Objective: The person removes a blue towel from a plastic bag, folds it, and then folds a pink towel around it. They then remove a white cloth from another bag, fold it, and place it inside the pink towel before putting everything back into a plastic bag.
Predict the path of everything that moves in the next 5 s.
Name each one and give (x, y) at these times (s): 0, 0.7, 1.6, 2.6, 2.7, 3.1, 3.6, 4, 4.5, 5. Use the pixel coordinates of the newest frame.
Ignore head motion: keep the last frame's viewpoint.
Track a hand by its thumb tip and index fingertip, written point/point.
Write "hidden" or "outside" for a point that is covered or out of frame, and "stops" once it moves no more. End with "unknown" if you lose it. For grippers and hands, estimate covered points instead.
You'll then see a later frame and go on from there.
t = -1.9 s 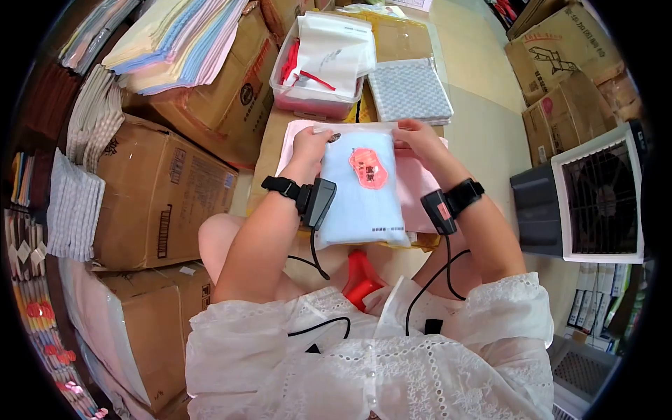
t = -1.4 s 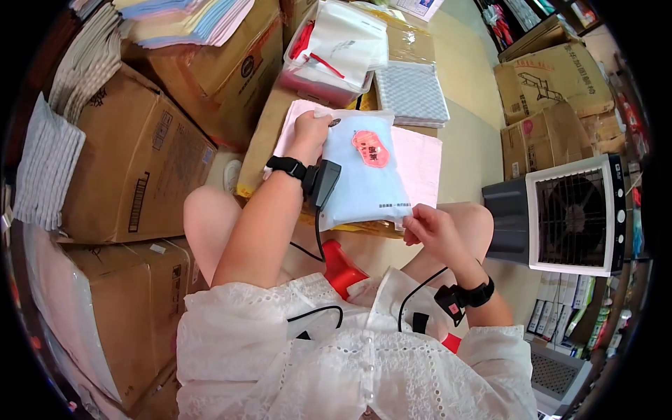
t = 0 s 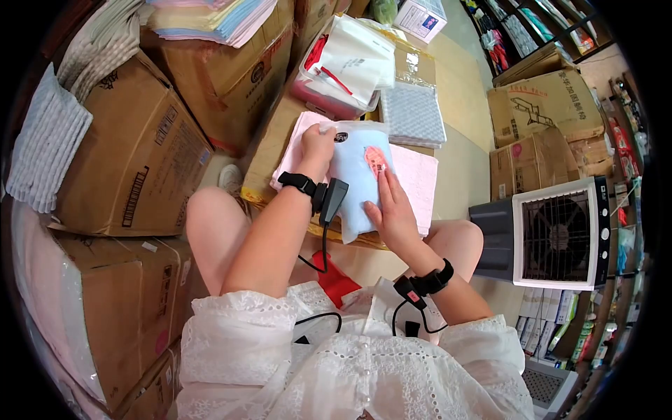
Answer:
blue towel in frosted plastic bag: (360, 178) (375, 174) (424, 145) (432, 159) (431, 161) (429, 156) stops
left hand: (332, 124)/(330, 124) (348, 117)/(354, 117) (370, 113)/(369, 105) (415, 146)/(407, 133) (413, 146)/(405, 135) (415, 140)/(403, 129) (438, 134)/(429, 124) (439, 132)/(430, 125) (437, 129)/(429, 123) (430, 126)/(421, 120)
right hand: (370, 201)/(385, 170) (407, 147)/(406, 140) (460, 130)/(456, 125) (459, 144)/(462, 138) (458, 144)/(461, 139) (459, 139)/(461, 132) (455, 135)/(456, 130) (452, 133)/(454, 127) (452, 127)/(456, 124) (458, 126)/(459, 123)

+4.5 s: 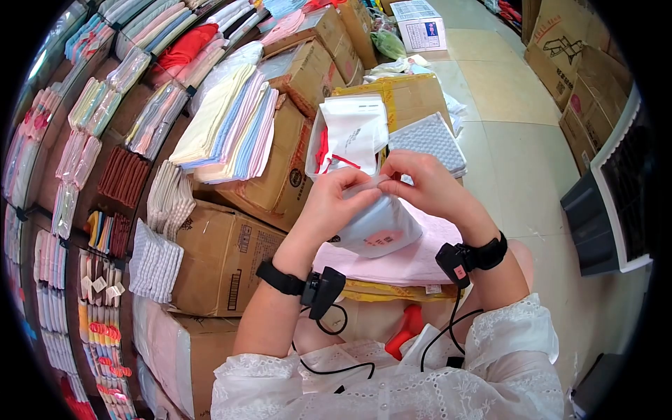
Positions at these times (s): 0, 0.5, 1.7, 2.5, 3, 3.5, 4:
left hand: (374, 192)/(367, 190) (365, 194)/(360, 191) (376, 189)/(369, 186) (356, 205)/(346, 203) (357, 203)/(350, 203) (355, 213)/(348, 213) (349, 221)/(345, 219)

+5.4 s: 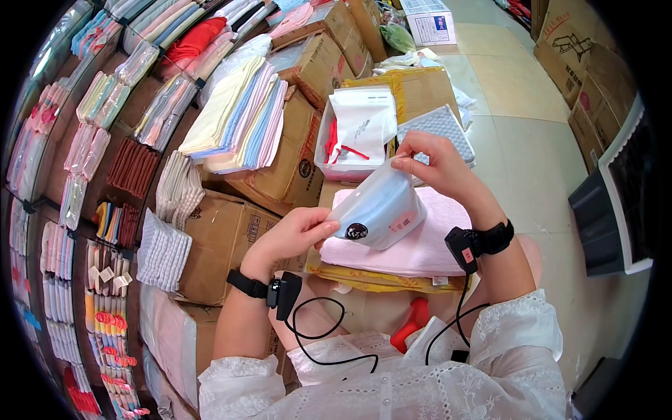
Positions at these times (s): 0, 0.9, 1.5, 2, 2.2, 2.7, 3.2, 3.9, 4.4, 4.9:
blue towel in frosted plastic bag: (381, 208) (377, 217) (375, 227) (377, 221) (380, 218) (376, 216) (382, 207) (380, 241) (365, 238) (354, 218)
left hand: (338, 226)/(340, 229) (360, 195)/(355, 188) (369, 217)/(370, 210) (355, 239)/(356, 232) (344, 245)/(345, 237) (332, 257)/(327, 250) (333, 228)/(331, 227) (366, 215)/(363, 213) (325, 222)/(321, 220) (300, 213)/(292, 215)
right hand: (396, 161)/(403, 158) (387, 174)/(394, 170) (380, 189)/(382, 183) (382, 179)/(386, 177) (387, 175)/(390, 173) (385, 175)/(389, 176) (395, 158)/(393, 158) (386, 211)/(393, 204) (398, 194)/(397, 192) (401, 169)/(404, 163)

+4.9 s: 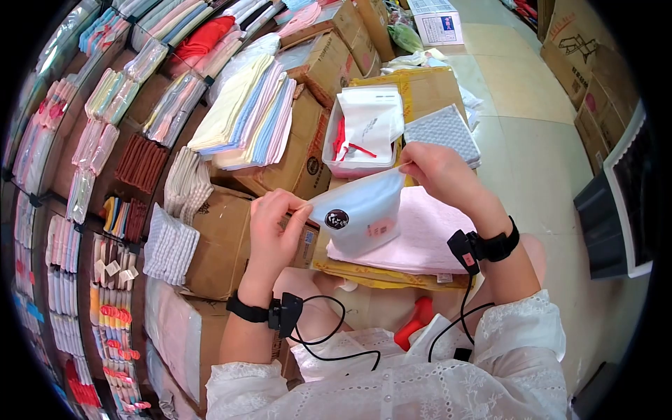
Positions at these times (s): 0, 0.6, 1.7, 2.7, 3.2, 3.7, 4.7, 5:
blue towel in frosted plastic bag: (361, 213) (383, 212) (383, 213) (371, 212) (362, 198) (362, 213) (363, 191) (390, 146)
left hand: (308, 207)/(300, 209) (378, 190)/(373, 184) (349, 209)/(346, 207) (316, 213)/(311, 215) (319, 194)/(318, 187) (355, 218)/(352, 203) (352, 221)/(350, 206) (353, 228)/(365, 223)
right hand: (407, 166)/(410, 160) (388, 179)/(395, 174) (392, 189)/(385, 168) (416, 159)/(417, 156) (382, 200)/(378, 179) (380, 182)/(382, 179) (381, 204)/(378, 195) (407, 152)/(406, 151)

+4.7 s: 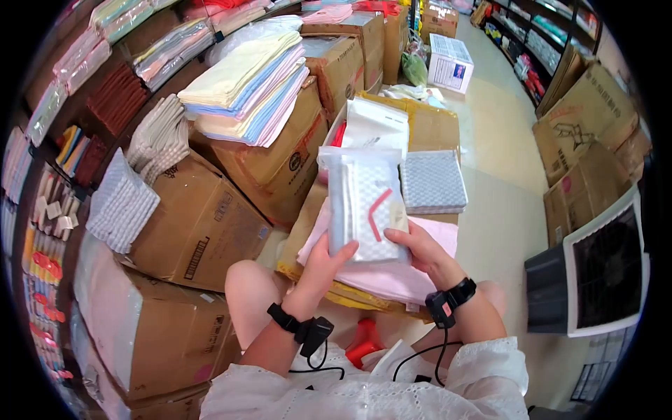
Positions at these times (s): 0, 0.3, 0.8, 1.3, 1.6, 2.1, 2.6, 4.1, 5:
blue towel in frosted plastic bag: (364, 205) (402, 168) (378, 83) hidden hidden hidden hidden hidden hidden
pink towel: (378, 267) (378, 267) (378, 267) (378, 267) (380, 244) (386, 244) (387, 246) (383, 247) (402, 251)
left hand: (350, 232)/(347, 216) (342, 239)/(352, 235) (349, 247)/(356, 246) (351, 250)/(355, 249) (330, 246)/(327, 244) (318, 243)/(313, 238) (326, 233)/(319, 224) (335, 216)/(331, 218) (393, 236)/(381, 232)
right hand: (383, 222)/(376, 212) (420, 180)/(413, 177) (404, 108)/(400, 114) (389, 230)/(397, 208) (411, 231)/(422, 213) (445, 229)/(452, 222) (441, 240)/(442, 238) stops

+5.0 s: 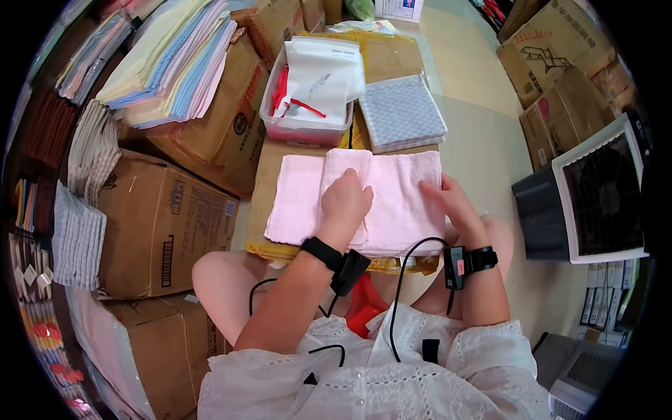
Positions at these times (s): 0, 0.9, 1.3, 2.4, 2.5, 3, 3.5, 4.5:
pink towel: (380, 201) (381, 204) (378, 206) (357, 203) (358, 204) (359, 202) (353, 202) (354, 200)
left hand: (366, 186)/(352, 184) (360, 198)/(360, 170) (363, 197)/(354, 191) (359, 174)/(360, 182) (359, 180)/(358, 184) (344, 183)/(341, 190) (344, 218)/(330, 216) (341, 221)/(319, 200)
right hand: (421, 181)/(419, 179) (431, 191)/(427, 186) (401, 184)/(407, 181) (350, 194)/(357, 185) (360, 188)/(361, 182) (374, 156)/(370, 146) (371, 157)/(372, 151) (379, 176)/(390, 167)

